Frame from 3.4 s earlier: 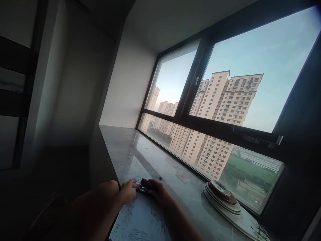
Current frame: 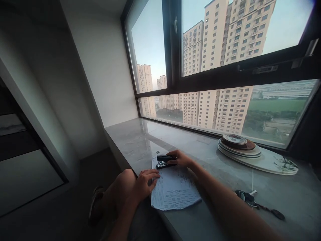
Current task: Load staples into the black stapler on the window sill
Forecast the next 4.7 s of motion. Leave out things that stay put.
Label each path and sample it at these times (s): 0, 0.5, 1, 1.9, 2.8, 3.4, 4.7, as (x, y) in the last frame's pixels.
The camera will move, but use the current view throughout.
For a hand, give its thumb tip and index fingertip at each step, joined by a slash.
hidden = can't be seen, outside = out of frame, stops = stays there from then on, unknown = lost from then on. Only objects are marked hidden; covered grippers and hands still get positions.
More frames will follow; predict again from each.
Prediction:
black stapler: (166, 161) (165, 161) (165, 163) (149, 168) (169, 163) (166, 161) (161, 163)
left hand: (157, 180)/(162, 176) (157, 170)/(157, 166) (149, 157)/(152, 159) (140, 163)/(139, 162) (159, 156)/(159, 161) (166, 144)/(166, 144) (141, 160)/(143, 158)
right hand: (168, 163)/(167, 160) (170, 154)/(169, 160) (167, 156)/(165, 157) (151, 168)/(142, 167) (160, 161)/(159, 159) (180, 149)/(179, 149) (161, 165)/(157, 158)

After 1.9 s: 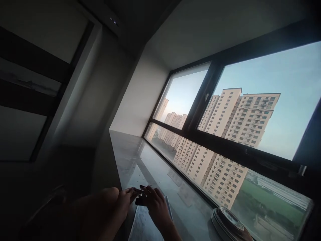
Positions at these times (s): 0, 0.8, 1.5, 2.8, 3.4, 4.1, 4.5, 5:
black stapler: (144, 197) (166, 204) (160, 200) (158, 199) (162, 200) (160, 199) (155, 199) (158, 198)
small strip of staples: (156, 185) (156, 185) (156, 185) hidden (144, 187) (145, 194) hidden hidden
small strip of staples: hidden hidden (175, 192) (167, 192) stops
left hand: (135, 187)/(134, 185) (160, 191)/(156, 197) (166, 181)/(166, 181) (139, 184)/(139, 183) (144, 188)/(145, 184) (145, 193)/(147, 191) (142, 195)/(147, 193) (141, 196)/(145, 194)
right hand: (146, 199)/(139, 193) (162, 197)/(160, 194) (177, 195)/(175, 194) (156, 201)/(154, 191) (157, 201)/(155, 190) (155, 202)/(154, 191) stops

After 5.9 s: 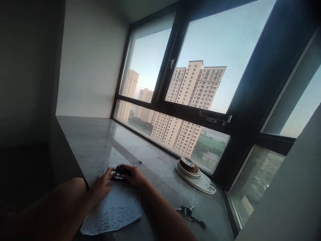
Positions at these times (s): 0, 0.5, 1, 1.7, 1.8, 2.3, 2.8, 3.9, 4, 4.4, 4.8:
black stapler: (121, 173) (124, 186) (117, 182) (117, 182) (117, 182) (133, 177) (120, 181) (95, 187) (99, 182) (123, 176) (122, 177)
left hand: (112, 181)/(116, 170) (101, 179)/(106, 176) (99, 178)/(103, 174) (90, 176)/(93, 169) (97, 177)/(101, 172) (119, 191)/(120, 175) (115, 190)/(116, 174) unknown
right hand: (120, 178)/(119, 166) (148, 170)/(146, 169) (139, 170)/(136, 163) (135, 173)/(132, 162) (140, 173)/(137, 163) (134, 182)/(134, 181) (136, 179)/(128, 177) (107, 188)/(94, 188) (110, 183)/(98, 183) (125, 180)/(122, 174) (115, 184)/(111, 175)

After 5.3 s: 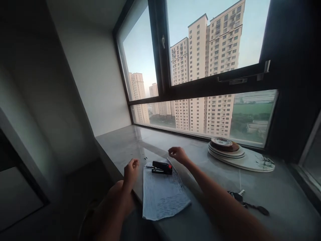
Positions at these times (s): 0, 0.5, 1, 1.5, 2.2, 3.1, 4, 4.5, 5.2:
black stapler: (162, 167) (162, 167) (162, 167) (154, 173) (154, 173) (151, 173) (170, 170) stops
small strip of staples: (169, 153) (170, 158) (159, 160) (145, 162) stops
small strip of staples: (145, 158) (145, 162) (137, 164) (147, 173) hidden hidden hidden hidden hidden
left hand: (139, 162)/(140, 162) (143, 164)/(147, 162) (138, 166)/(138, 163) (145, 175)/(149, 173) (144, 174)/(147, 174) (145, 181)/(144, 168) (139, 179)/(140, 174) (135, 179)/(134, 173) (138, 176)/(139, 171)
right hand: (169, 156)/(167, 154) (172, 160)/(169, 158) (164, 161)/(162, 161) (153, 177)/(148, 168) (151, 178)/(147, 169) (150, 176)/(146, 168) (173, 159)/(171, 158) (166, 160)/(164, 155) (157, 167)/(154, 160)

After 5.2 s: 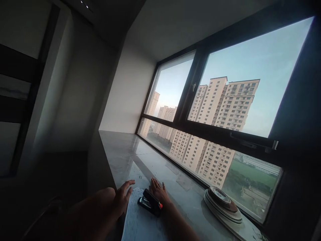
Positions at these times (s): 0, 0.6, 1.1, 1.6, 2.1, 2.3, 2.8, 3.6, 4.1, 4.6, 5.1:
black stapler: (150, 203) (154, 199) (152, 197) (152, 197) (143, 188) (141, 191) (151, 194) (152, 194) (152, 194) (152, 193) (153, 192)
small strip of staples: (140, 177) (140, 177) (140, 177) (140, 177) (140, 177) (140, 177) (140, 177) (140, 177) (139, 180) (133, 177) (134, 189)
small strip of staples: hidden hidden hidden hidden hidden hidden hidden (164, 180) (165, 188) hidden hidden
left hand: (133, 189)/(135, 183) (143, 202)/(145, 190) (142, 202)/(144, 189) (144, 197)/(142, 187) (130, 179)/(133, 178) (130, 185)/(131, 182) (133, 182)/(130, 182) (139, 175)/(142, 174) (141, 178)/(143, 179) (134, 174)/(135, 176) (136, 186)/(136, 184)
right hand: (150, 188)/(150, 179) (160, 198)/(154, 191) (161, 195)/(153, 190) (159, 204)/(152, 193) (147, 192)/(138, 188) (146, 194)/(137, 190) (149, 192)/(149, 184) (164, 180)/(161, 179) (166, 187)/(165, 186) (156, 189)/(154, 183) (154, 192)/(152, 184)

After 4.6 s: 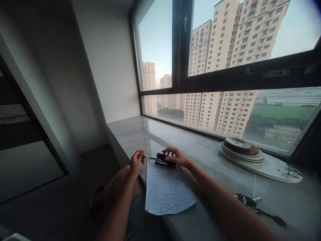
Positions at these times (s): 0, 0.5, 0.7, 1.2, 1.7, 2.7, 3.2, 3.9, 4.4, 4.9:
black stapler: (166, 161) (166, 159) (165, 161) (165, 161) (165, 161) (172, 165) (170, 163) (170, 163) (168, 165) (194, 160)
small strip of staples: (143, 153) (147, 162) hidden hidden hidden hidden hidden hidden hidden hidden
left hand: (143, 151)/(145, 152) (147, 159)/(148, 158) (150, 161)/(151, 160) (156, 163)/(158, 162) (154, 163)/(155, 160) (145, 163)/(147, 160) (145, 164)/(147, 162) (147, 172)/(150, 165) (152, 173)/(157, 169) (152, 174)/(156, 170)
right hand: (166, 157)/(163, 152) (165, 160)/(161, 154) (164, 163)/(161, 156) (165, 163)/(161, 155) (165, 163)/(161, 155) (174, 155)/(170, 159) unknown

